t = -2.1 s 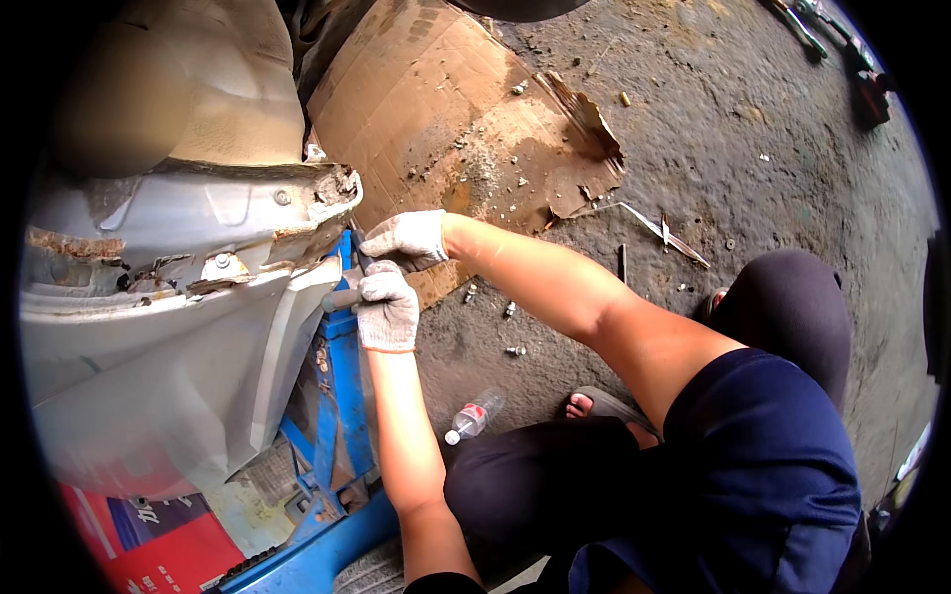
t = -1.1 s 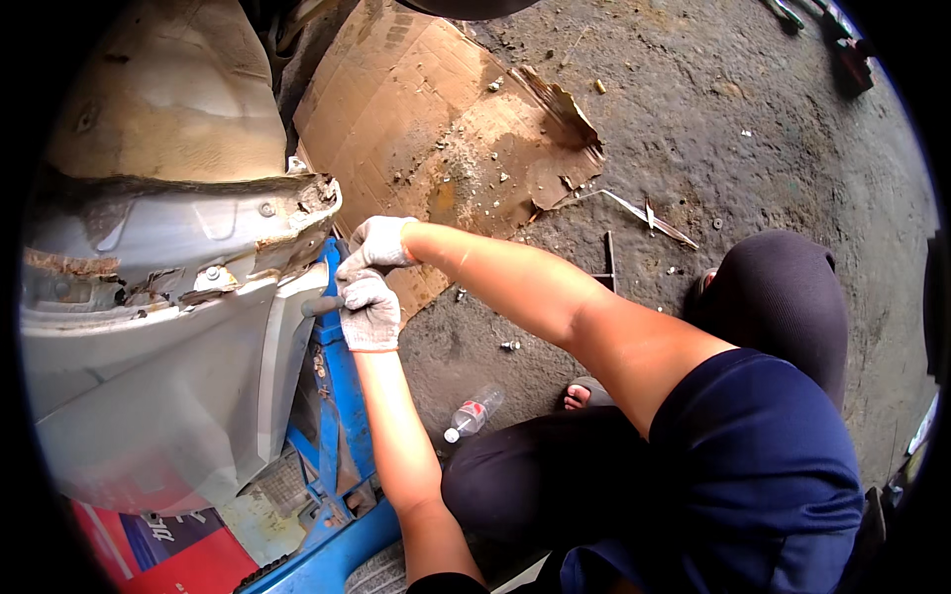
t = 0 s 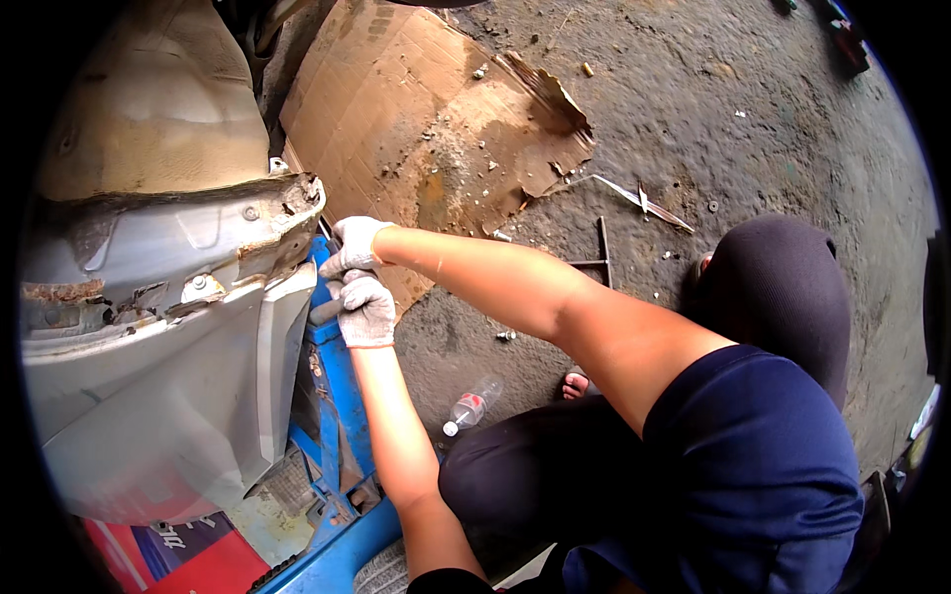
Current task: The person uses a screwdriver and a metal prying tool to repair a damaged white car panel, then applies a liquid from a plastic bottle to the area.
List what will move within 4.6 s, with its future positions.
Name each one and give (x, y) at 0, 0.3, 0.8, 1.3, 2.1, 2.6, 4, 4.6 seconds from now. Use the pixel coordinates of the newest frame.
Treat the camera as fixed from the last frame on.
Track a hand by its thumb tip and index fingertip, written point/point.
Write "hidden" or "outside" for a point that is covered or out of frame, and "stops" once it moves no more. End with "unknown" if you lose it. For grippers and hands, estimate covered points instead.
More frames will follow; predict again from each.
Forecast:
dark-handled screwdriver: (331, 309) (346, 304) (440, 305) (527, 343) (556, 324) (560, 316) (576, 328) (505, 286)
short metal prying tool: (330, 235) (332, 230) (373, 257) (491, 292) (480, 309) (480, 309) hidden hidden
white car fender panel: (163, 401) (163, 401) (163, 401) (163, 401) (163, 401) (163, 401) (163, 401) (133, 412)
left hand: (331, 276)/(342, 279) (335, 264)/(350, 266) (384, 282)/(406, 280) (501, 332)/(501, 332) (527, 309)/(529, 310) (539, 297)/(541, 300) (555, 300)/(559, 307) (522, 310)/(521, 314)
right hand: (330, 274)/(341, 253) (334, 270)/(347, 241) (379, 288)/(383, 266) (498, 283)/(503, 281) (504, 171)/(501, 160) (455, 218)/(454, 210) (420, 245)/(430, 213) (254, 329)/(243, 296)

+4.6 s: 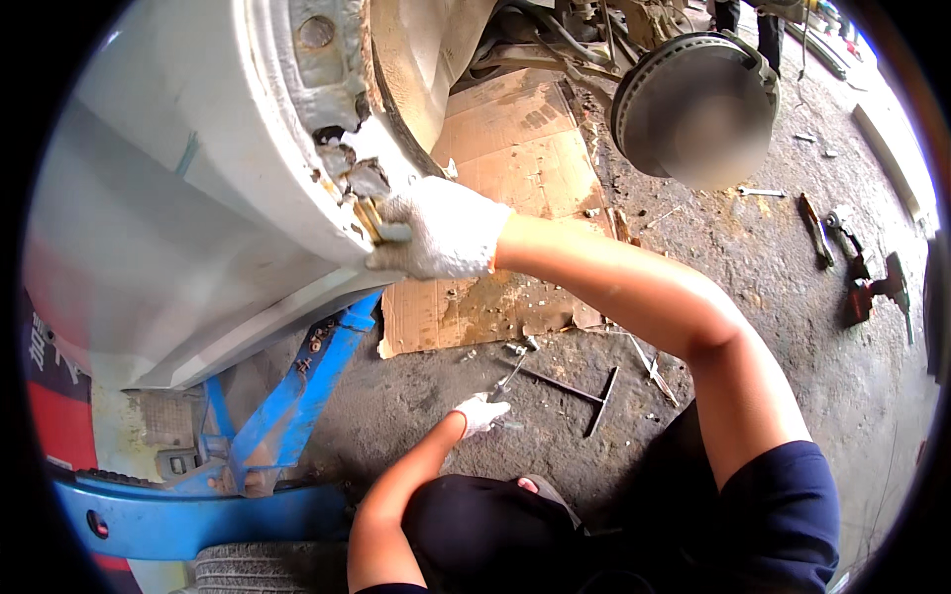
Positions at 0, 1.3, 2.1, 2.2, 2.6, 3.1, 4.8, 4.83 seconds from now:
dark-handled screwdriver: (505, 382) hidden (628, 431) (640, 449) (600, 364) (551, 306) (482, 279) (485, 282)
white car fender panel: (201, 208) hidden (337, 264) (341, 245) (166, 209) (284, 289) stops
left hand: (510, 407)/(504, 410) (519, 466)/(510, 459) (588, 408)/(587, 409) (587, 420)/(587, 422) (548, 384)/(543, 375) (521, 305)/(516, 315) (537, 270)/(541, 263) (543, 270)/(547, 265)
right hand: (375, 266)/(378, 234) (576, 109)/(564, 83) (828, 260)/(820, 228) (833, 263)/(824, 235) (696, 136)/(671, 128) (577, 241)/(549, 218) (574, 186)/(572, 180) (576, 184)/(573, 176)

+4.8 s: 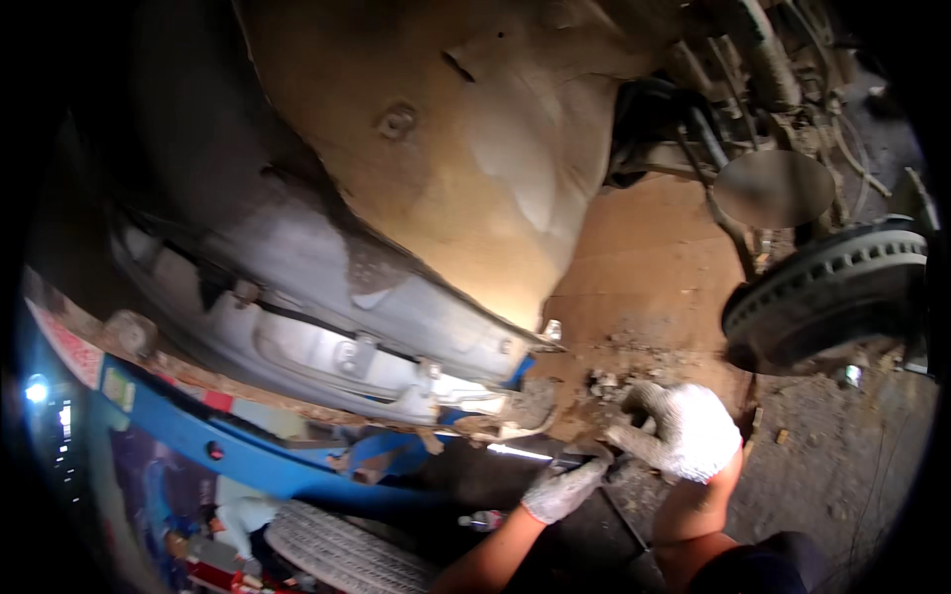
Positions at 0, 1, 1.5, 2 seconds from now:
dark-handled screwdriver: (542, 456) (552, 560) stops
left hand: (597, 463)/(604, 459) (564, 526)/(571, 524) (537, 525)/(540, 523) (536, 527)/(538, 527)
right hand: (615, 435)/(636, 408) (642, 560)/(652, 551) (625, 566)/(633, 552) (645, 536)/(653, 524)

